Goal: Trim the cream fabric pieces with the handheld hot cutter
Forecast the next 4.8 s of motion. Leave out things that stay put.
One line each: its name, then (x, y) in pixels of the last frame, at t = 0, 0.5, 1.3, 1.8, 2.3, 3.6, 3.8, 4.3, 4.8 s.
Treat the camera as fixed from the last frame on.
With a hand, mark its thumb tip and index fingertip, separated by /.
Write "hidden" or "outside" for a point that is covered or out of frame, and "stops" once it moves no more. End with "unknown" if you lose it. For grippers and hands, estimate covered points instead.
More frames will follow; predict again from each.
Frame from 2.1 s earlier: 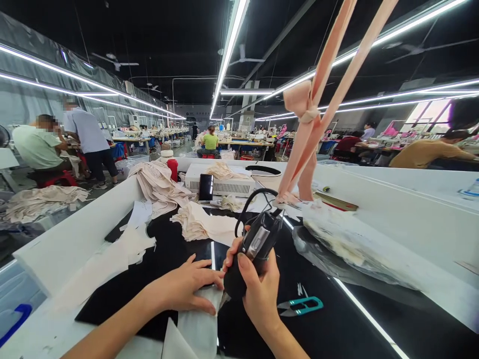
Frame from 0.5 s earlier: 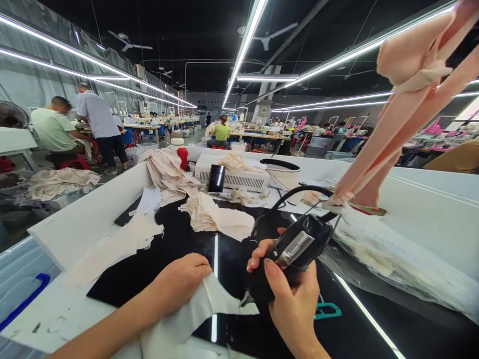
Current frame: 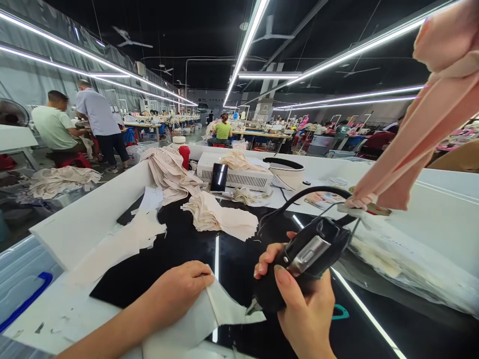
black handheld hot cutter: (303, 261) (255, 226) (258, 229) (262, 229) (270, 239) (280, 243) (301, 255) (302, 260) (280, 253)
cream fabric piece: (198, 319) (201, 318) (201, 320) (198, 319) (195, 320) (197, 317) (204, 312) (195, 307) (194, 306)
left hand: (200, 283)/(216, 283) (203, 283)/(217, 282) (201, 284)/(217, 284) (198, 285)/(215, 287) (209, 291)/(218, 293) (205, 297)/(217, 298) (218, 303)/(228, 306) (221, 312)/(232, 318) (218, 311)/(234, 315)
right hand: (275, 257)/(286, 239) (235, 224)/(245, 219) (236, 224)/(245, 223) (241, 227)/(250, 225) (249, 235)/(259, 232) (255, 239)/(267, 234) (273, 250)/(284, 249) (273, 254)/(285, 255) (258, 247)/(267, 247)

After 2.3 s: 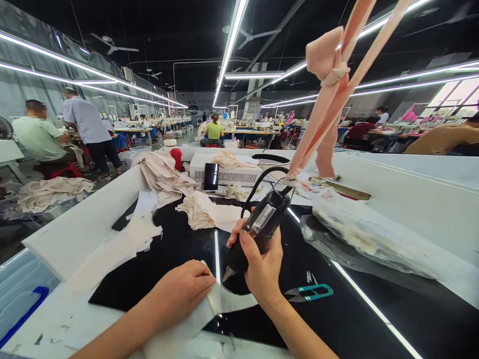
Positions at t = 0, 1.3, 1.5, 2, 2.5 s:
black handheld hot cutter: (258, 229) (268, 232) (286, 241) (288, 246) (268, 242)
cream fabric piece: (196, 315) (198, 312) (203, 306) (195, 303) (193, 302)
left hand: (208, 286)/(217, 288) (204, 292)/(216, 292) (216, 296)/(226, 298) (220, 304)/(231, 309) (217, 304)/(232, 306)
right hand: (238, 227)/(248, 224) (244, 231)/(255, 226) (260, 239)/(271, 237) (261, 243)/(272, 243) (247, 237)/(256, 237)

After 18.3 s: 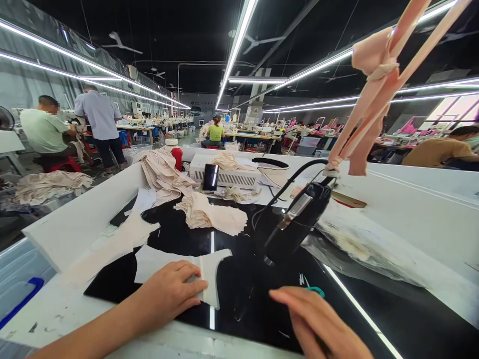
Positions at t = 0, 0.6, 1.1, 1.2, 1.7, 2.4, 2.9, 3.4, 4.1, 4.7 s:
black handheld hot cutter: (298, 219) (303, 220) (275, 249) (269, 248) (264, 247) (264, 247) (264, 247) (263, 246) (263, 247) (266, 243)
left hand: (198, 297)/(207, 286) (214, 302)/(211, 308) (208, 292)/(214, 299) (209, 291)/(216, 296) (205, 281)/(214, 285) (209, 288)/(216, 297) (210, 303)/(218, 300) (210, 308)/(216, 299) (209, 305)/(214, 299) (208, 304)/(214, 298)

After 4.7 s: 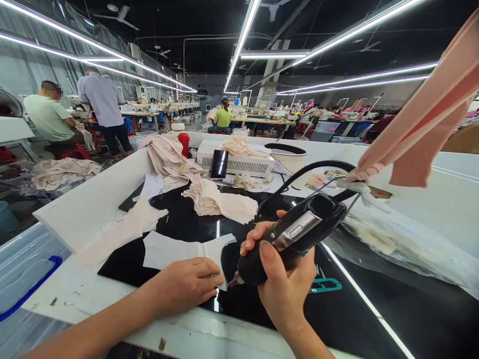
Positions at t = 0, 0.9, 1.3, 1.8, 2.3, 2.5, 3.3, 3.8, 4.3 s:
black handheld hot cutter: (292, 236) (282, 238) (274, 238) (304, 219) (295, 221) (296, 222) (298, 222) (297, 224) (300, 227)
cream fabric piece: (187, 253) (186, 254) (187, 254) (185, 267) (175, 268) stops
left hand: (217, 290)/(224, 284) (218, 289)/(224, 284) (217, 289)/(225, 282) (217, 299)/(225, 297) (238, 289)/(242, 277) (235, 287)/(239, 275) (232, 284)/(240, 277) stops
right hand: (257, 235)/(272, 227) (249, 237)/(268, 222) (247, 237)/(259, 232) (275, 214)/(287, 214) (266, 220)/(281, 218) (266, 221)/(281, 217) (270, 219)/(283, 219) (268, 222)/(283, 221) (270, 225)/(282, 223)

